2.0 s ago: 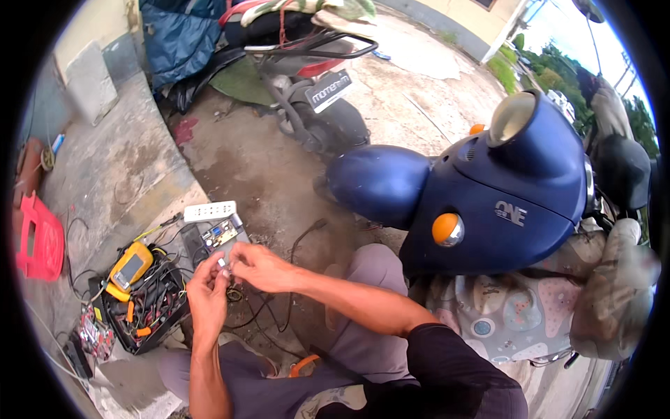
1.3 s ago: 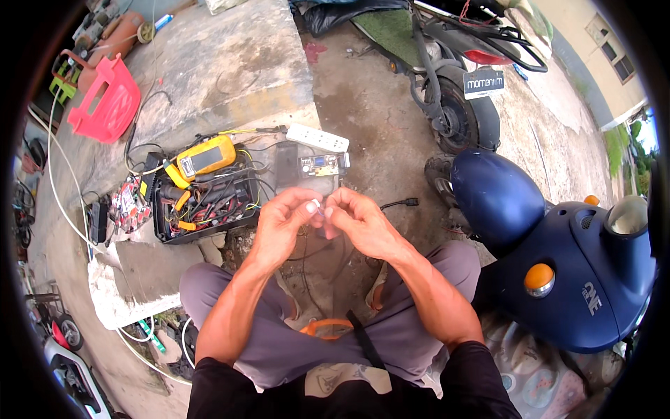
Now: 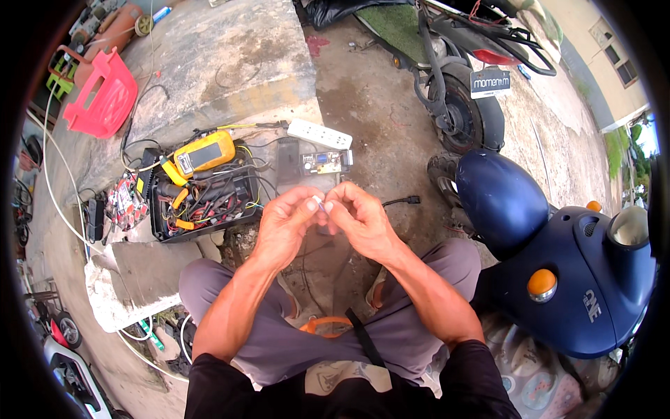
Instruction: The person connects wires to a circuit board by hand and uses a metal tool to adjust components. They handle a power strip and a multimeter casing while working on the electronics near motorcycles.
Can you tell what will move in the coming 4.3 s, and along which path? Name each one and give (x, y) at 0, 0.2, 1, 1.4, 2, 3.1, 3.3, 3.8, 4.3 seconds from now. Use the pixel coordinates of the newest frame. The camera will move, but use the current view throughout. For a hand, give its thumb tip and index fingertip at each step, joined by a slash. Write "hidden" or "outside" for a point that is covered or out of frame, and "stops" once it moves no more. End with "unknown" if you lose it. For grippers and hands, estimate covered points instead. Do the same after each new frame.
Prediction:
small white component: (317, 200) (321, 199) (326, 217) (333, 212) (376, 170) (363, 165) (366, 165) (369, 170) (370, 172)
open black charger with circuit board: (326, 162) (326, 162) (326, 162) (326, 162) (326, 162) (328, 166) (329, 169) (330, 173) (327, 177)
left hand: (315, 202)/(322, 198) (327, 208)/(327, 195) (331, 223)/(329, 215) (317, 224)/(313, 215) (311, 187)/(301, 149) (308, 185)/(304, 156) (308, 190)/(303, 160) (307, 195)/(304, 163) (298, 199)/(302, 163)
right hand: (329, 204)/(327, 208) (328, 199)/(325, 201) (325, 217)/(325, 221) (340, 217)/(339, 218) (364, 175)/(359, 178) (352, 170)/(348, 172) (355, 169)/(351, 173) (355, 175)/(354, 182) (353, 187)/(354, 186)

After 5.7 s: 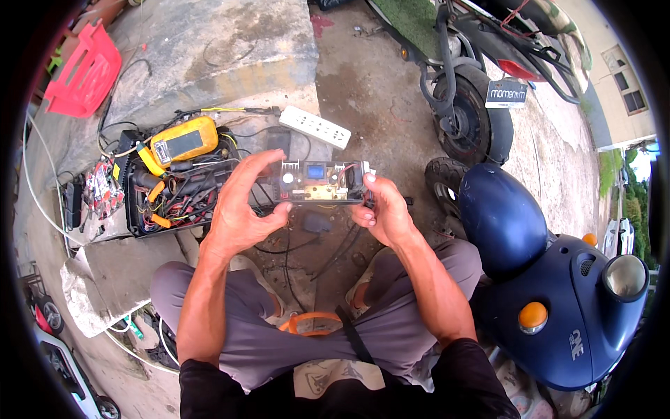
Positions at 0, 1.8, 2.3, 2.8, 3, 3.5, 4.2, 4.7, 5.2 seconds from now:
open black charger with circuit board: (323, 182) (310, 178) (322, 172) (343, 179) (339, 183) (329, 181) (314, 173) (306, 174) (314, 176)
left hand: (282, 206)/(282, 154) (283, 193)/(280, 151) (273, 176)/(278, 146) (302, 171)/(310, 145) (301, 173)/(308, 148) (292, 171)/(299, 147) (270, 172)/(278, 147) (252, 182)/(255, 158) (263, 184)/(265, 172)
right hand: (369, 174)/(343, 181) (353, 185)/(339, 177) (376, 182)/(361, 172) (376, 192)/(362, 184) (370, 199)/(359, 200) (359, 196)/(348, 185) (357, 180)/(345, 170) (355, 176)/(341, 186) (366, 171)/(353, 171)

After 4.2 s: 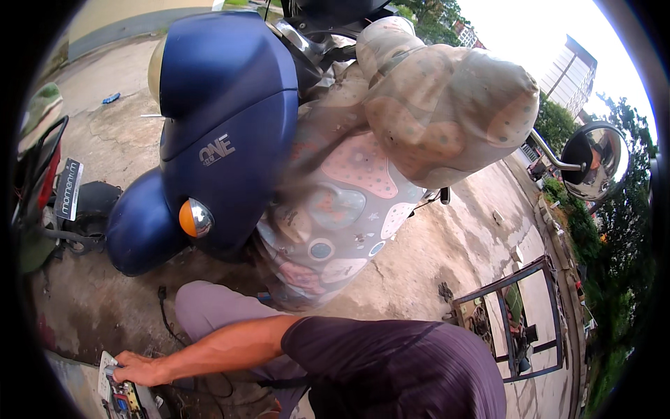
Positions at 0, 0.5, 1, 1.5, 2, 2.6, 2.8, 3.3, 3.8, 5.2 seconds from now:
left hand: outside/(118, 417) outside outside outside outside outside outside outside outside outside
right hand: (117, 376)/(120, 374) (113, 379)/(126, 385) (110, 368)/(115, 374) (107, 358)/(114, 369) (111, 358)/(119, 370) (114, 361)/(118, 369) (115, 362)/(118, 369) (114, 360)/(125, 372) (114, 362)/(125, 374) (124, 372)/(113, 362)

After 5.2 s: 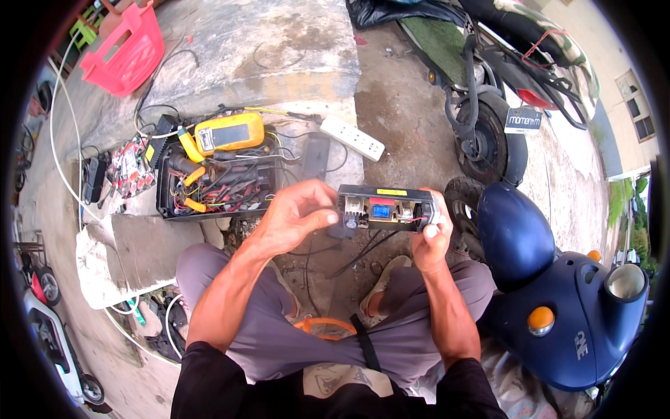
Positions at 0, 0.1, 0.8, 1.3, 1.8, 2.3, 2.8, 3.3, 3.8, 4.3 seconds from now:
small white component: hidden hidden (429, 194) (423, 191) (423, 193) (416, 195) (409, 195) (405, 196) (395, 199) (389, 196)
open black charger with circuit board: (385, 208) (387, 210) (379, 201) (372, 194) (368, 196) (364, 199) (357, 199) stops
left hand: (338, 219)/(327, 213) (338, 220)/(329, 213) (336, 208)/(343, 188) (328, 193)/(336, 190) (323, 190)/(326, 173) (351, 221)/(356, 200) (355, 223)/(364, 205) (354, 219)/(359, 205) (348, 212)/(346, 207) (348, 209)/(342, 209)
right hand: (429, 226)/(415, 191) (429, 228)/(417, 191) (421, 196)/(402, 197) (412, 184)/(391, 195) (408, 187)/(390, 196) (397, 187)/(386, 202) (389, 190)/(381, 203) (384, 193)/(373, 197) (370, 198)/(368, 209) (365, 196)/(367, 208)

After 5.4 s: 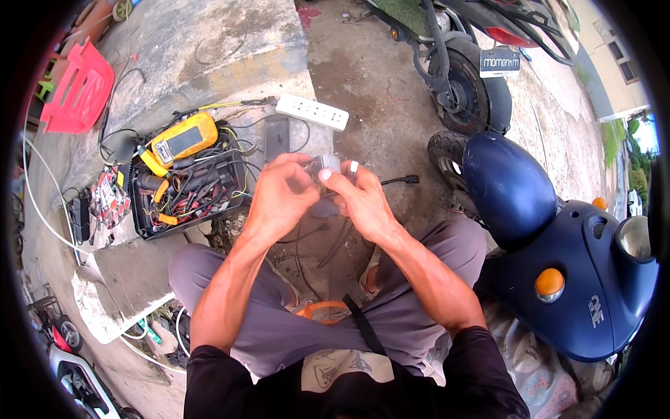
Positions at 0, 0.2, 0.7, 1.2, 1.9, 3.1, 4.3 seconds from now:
small white component: (354, 167) (353, 167) (360, 161) (369, 149) (375, 143) (371, 147) (381, 137)
left hand: (310, 191)/(305, 190) (308, 190)/(303, 190) (313, 199)/(306, 170) (319, 209)/(297, 158) (300, 184)/(303, 164) (310, 196)/(310, 166) (290, 188)/(298, 175)
right hand: (325, 173)/(333, 187) (324, 172)/(332, 187) (334, 162)/(333, 176) (352, 149)/(340, 163) (356, 139)/(341, 154) (350, 147)/(339, 161) (364, 140)/(357, 135)

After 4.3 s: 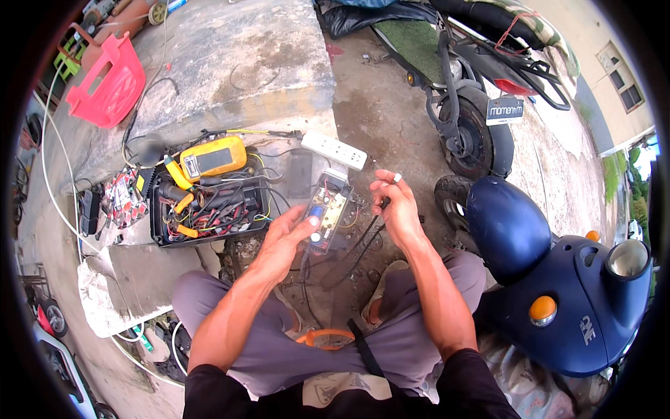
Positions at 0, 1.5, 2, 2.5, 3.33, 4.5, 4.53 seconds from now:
open black charger with circuit board: (326, 212) (264, 214) (261, 215) (268, 213) (282, 214) (292, 215) (291, 215)
flat metal pry tool: hidden hidden (253, 173) (352, 156) (390, 188) (376, 194) (375, 199)
left hand: (316, 216)/(321, 206) (263, 227)/(263, 210) (258, 216)/(263, 205) (268, 212)/(271, 197) (276, 208)/(296, 206) (297, 207)/(301, 201) (296, 207)/(301, 201)
right hand: (382, 179)/(375, 175) (269, 185)/(264, 173) (303, 189)/(295, 177) (383, 222)/(375, 172) (391, 202)/(381, 184) (405, 175)/(402, 171) (401, 180)/(399, 175)

